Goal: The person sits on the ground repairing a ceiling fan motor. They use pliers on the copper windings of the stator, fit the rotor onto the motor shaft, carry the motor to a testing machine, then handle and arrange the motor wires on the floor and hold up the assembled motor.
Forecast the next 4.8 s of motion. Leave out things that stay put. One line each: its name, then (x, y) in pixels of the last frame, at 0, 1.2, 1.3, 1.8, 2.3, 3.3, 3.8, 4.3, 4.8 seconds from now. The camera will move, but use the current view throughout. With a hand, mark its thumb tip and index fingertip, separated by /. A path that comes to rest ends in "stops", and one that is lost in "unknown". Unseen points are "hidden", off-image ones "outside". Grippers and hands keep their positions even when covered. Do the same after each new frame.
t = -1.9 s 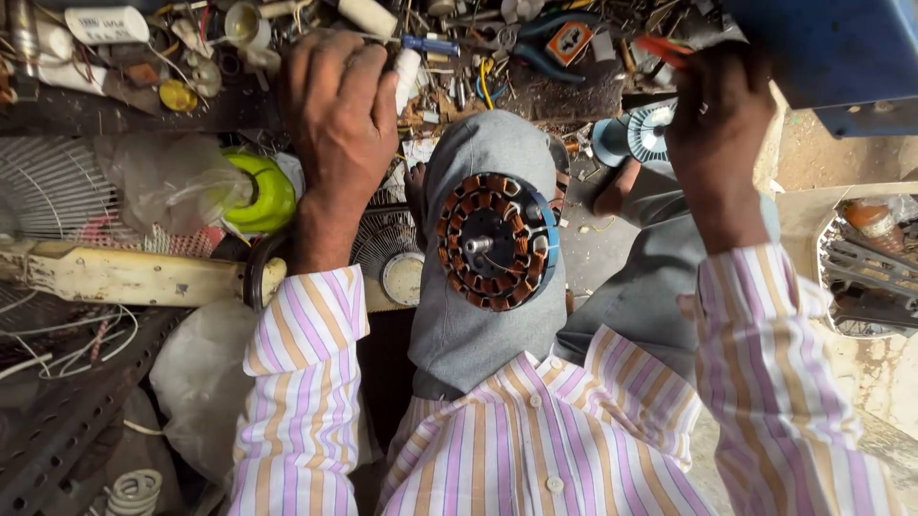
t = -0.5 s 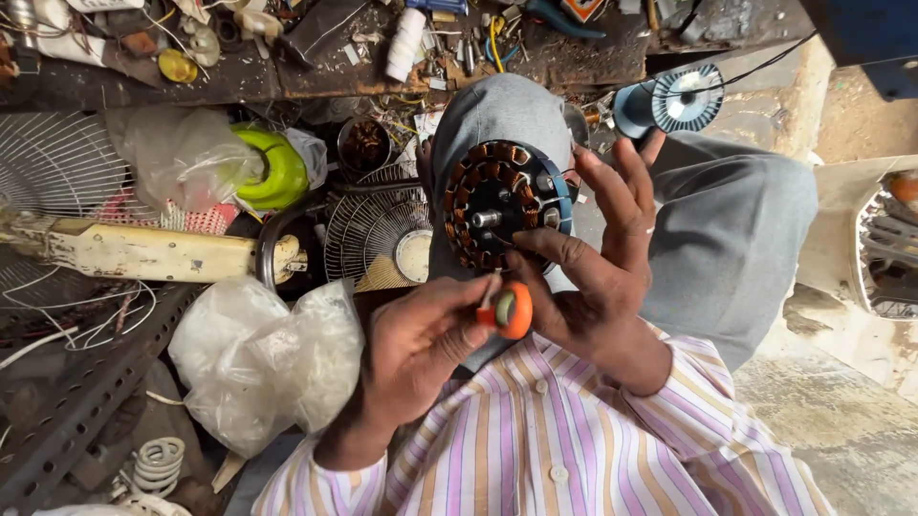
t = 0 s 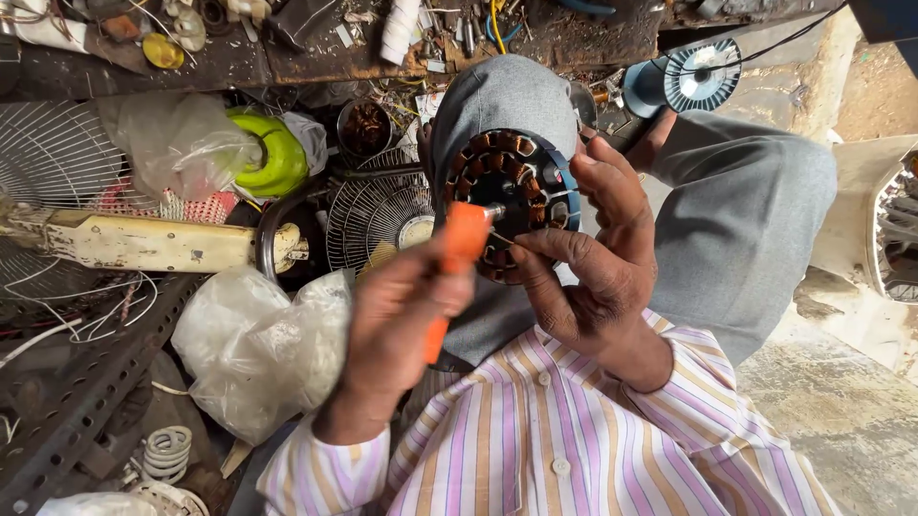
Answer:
orange-handled scissors: (450, 280) (497, 303) (491, 288) (453, 253) (499, 238) (477, 341) (502, 297) (508, 332) (478, 262)
left hand: (454, 288)/(459, 243) (473, 309)/(478, 235) (489, 316)/(498, 247) (456, 267)/(469, 220) (521, 271)/(527, 225) (468, 325)/(477, 263) (504, 319)/(522, 230) (486, 336)/(509, 284) (506, 271)/(494, 221)
right hand: (514, 249)/(526, 236) (519, 253)/(526, 237) (518, 257)/(524, 239) (529, 254)/(525, 246) (530, 258)/(531, 251) (537, 256)/(534, 251) (540, 261)/(536, 251) (533, 266)/(532, 257) (523, 258)/(528, 248)

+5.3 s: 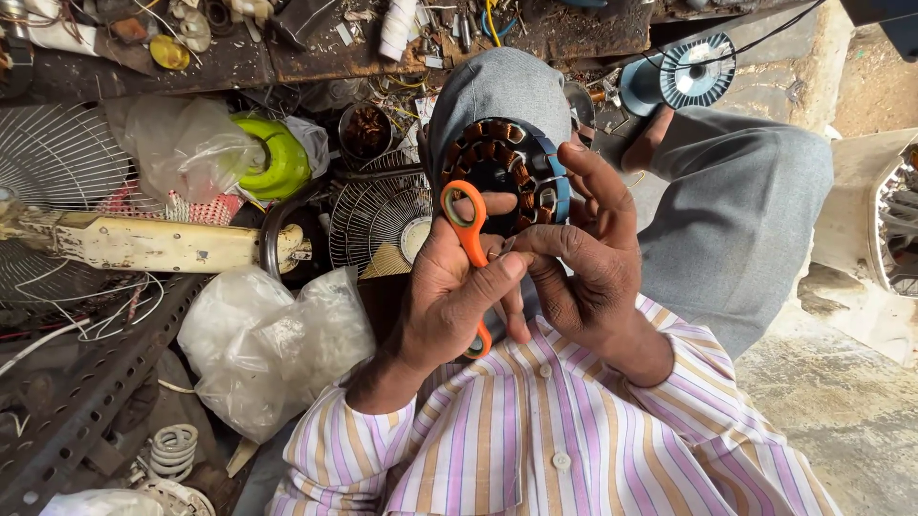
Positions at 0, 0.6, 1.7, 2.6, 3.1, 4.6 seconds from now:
fan motor stator with copper windings: (503, 183) (501, 196) (495, 290) outside (790, 334) (661, 120)
orange-handled scissors: (473, 261) (338, 250) hidden hidden hidden hidden
blue metal drawer: (882, 17) (882, 17) outside outside outside hidden
left hand: (511, 261)/(503, 197) (360, 272)/(339, 247) (528, 343)/(483, 213) outside/(408, 449) (510, 278)/(481, 239) (580, 265)/(564, 230)
right hand: (515, 247)/(516, 239) (557, 301)/(590, 126) outside (683, 384)/(557, 343) outside/(861, 314) (685, 67)/(687, 101)

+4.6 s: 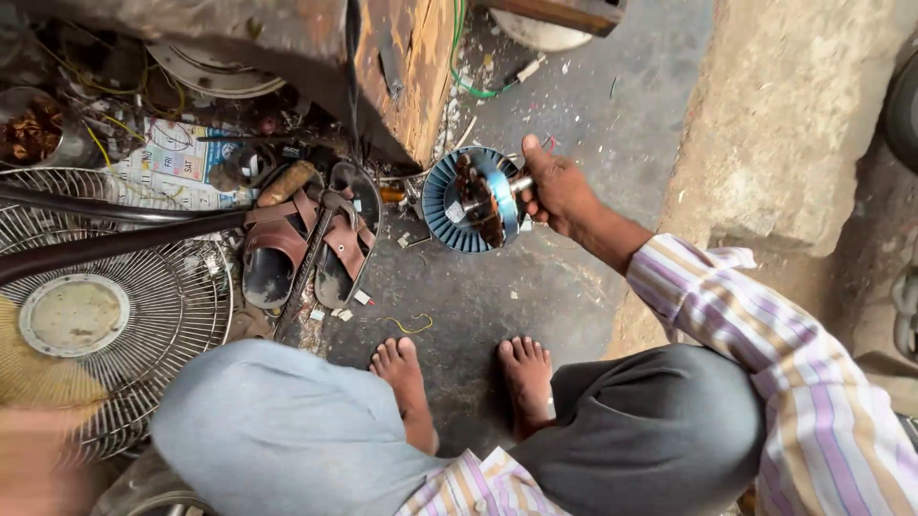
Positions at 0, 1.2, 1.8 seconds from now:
left hand: (176, 444)/(144, 378) (493, 258)/(432, 134) (496, 274)/(424, 147)
right hand: (530, 137)/(524, 184) (525, 164)/(517, 161) (544, 133)/(536, 127)

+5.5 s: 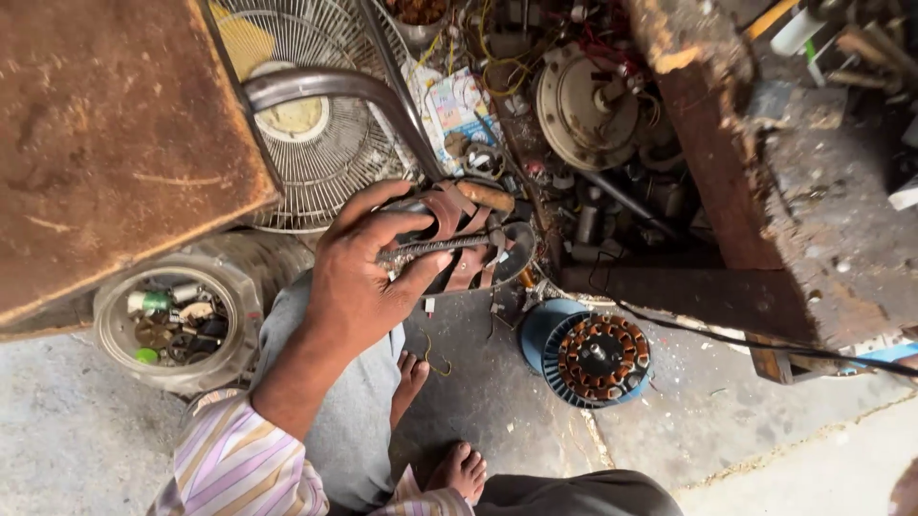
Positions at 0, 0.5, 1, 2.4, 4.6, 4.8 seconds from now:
black two-lead test cable: (760, 345) (760, 345) (724, 309) hidden (464, 285) (455, 273)
left hand: (439, 261)/(423, 225) (432, 239)/(417, 206) (425, 227)/(410, 190) (803, 415)/(867, 342) (456, 309)/(427, 326) (449, 290)/(423, 309)

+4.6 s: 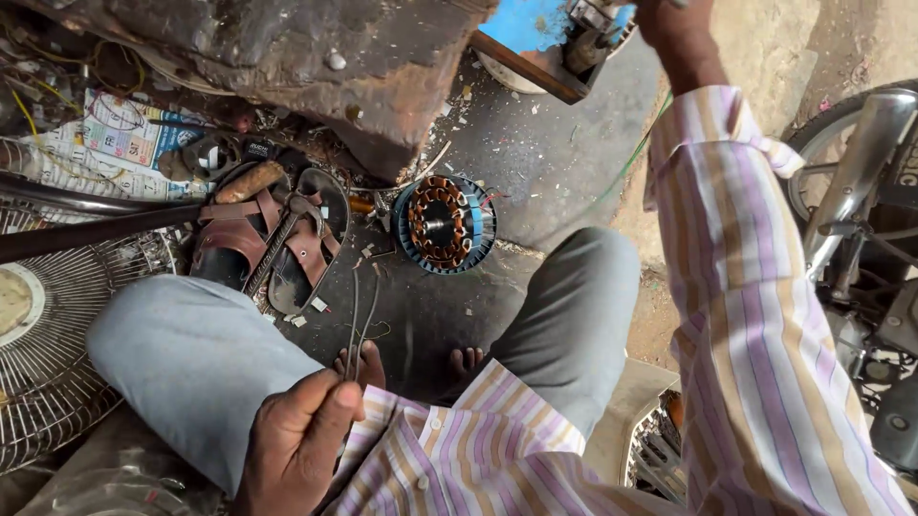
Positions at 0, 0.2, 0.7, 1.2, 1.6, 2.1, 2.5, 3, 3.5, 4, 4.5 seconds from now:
black two-lead test cable: (359, 322) (345, 315) (380, 299) (464, 312) (195, 259) (395, 284) (402, 259) (392, 277) (398, 283) (408, 284) (408, 280)
left hand: (349, 388)/(352, 412) (334, 378)/(339, 402) (371, 361)/(374, 377) (450, 348)/(447, 355) (229, 294)/(266, 292) (351, 286)/(351, 296) (374, 281)/(392, 294) (367, 291)/(384, 303) (374, 296)/(389, 302) (381, 292)/(394, 303) (379, 290)/(396, 302)

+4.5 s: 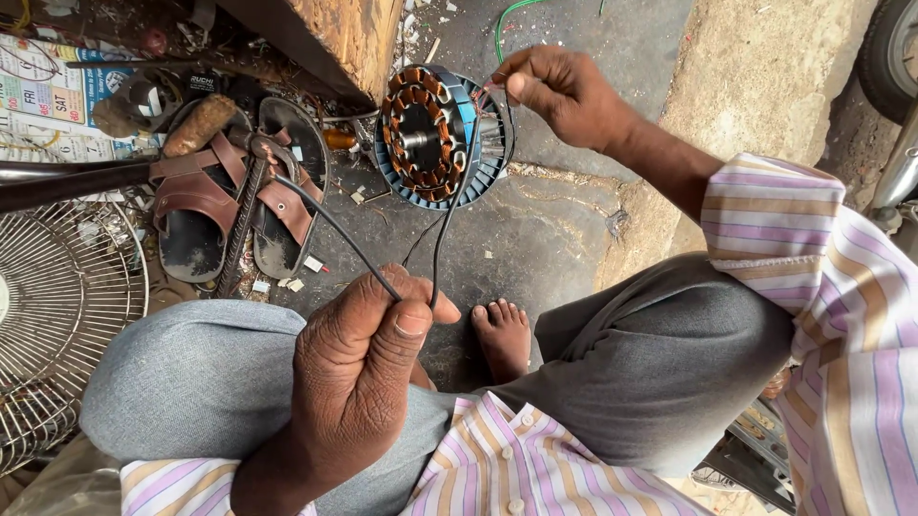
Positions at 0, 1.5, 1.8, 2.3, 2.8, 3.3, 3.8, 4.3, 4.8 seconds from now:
black two-lead test cable: (438, 258) (406, 246) (413, 265) (375, 260) (461, 267) (475, 243) (474, 236) stops
left hand: (415, 305)/(437, 312) (391, 303)/(415, 313) (398, 303)/(420, 313) (393, 290)/(403, 288) (400, 287)/(375, 329) (393, 281)/(377, 315) (399, 284)/(381, 320) (395, 271)/(381, 298) (400, 276)/(383, 307)
right hand: (510, 93)/(513, 101) (514, 100)/(513, 107) (554, 54)/(545, 55) (492, 238)/(463, 249) (600, 90)/(589, 113) (537, 110)/(539, 133) (540, 99)/(543, 120) (544, 107)/(548, 126) (535, 102)/(540, 121)

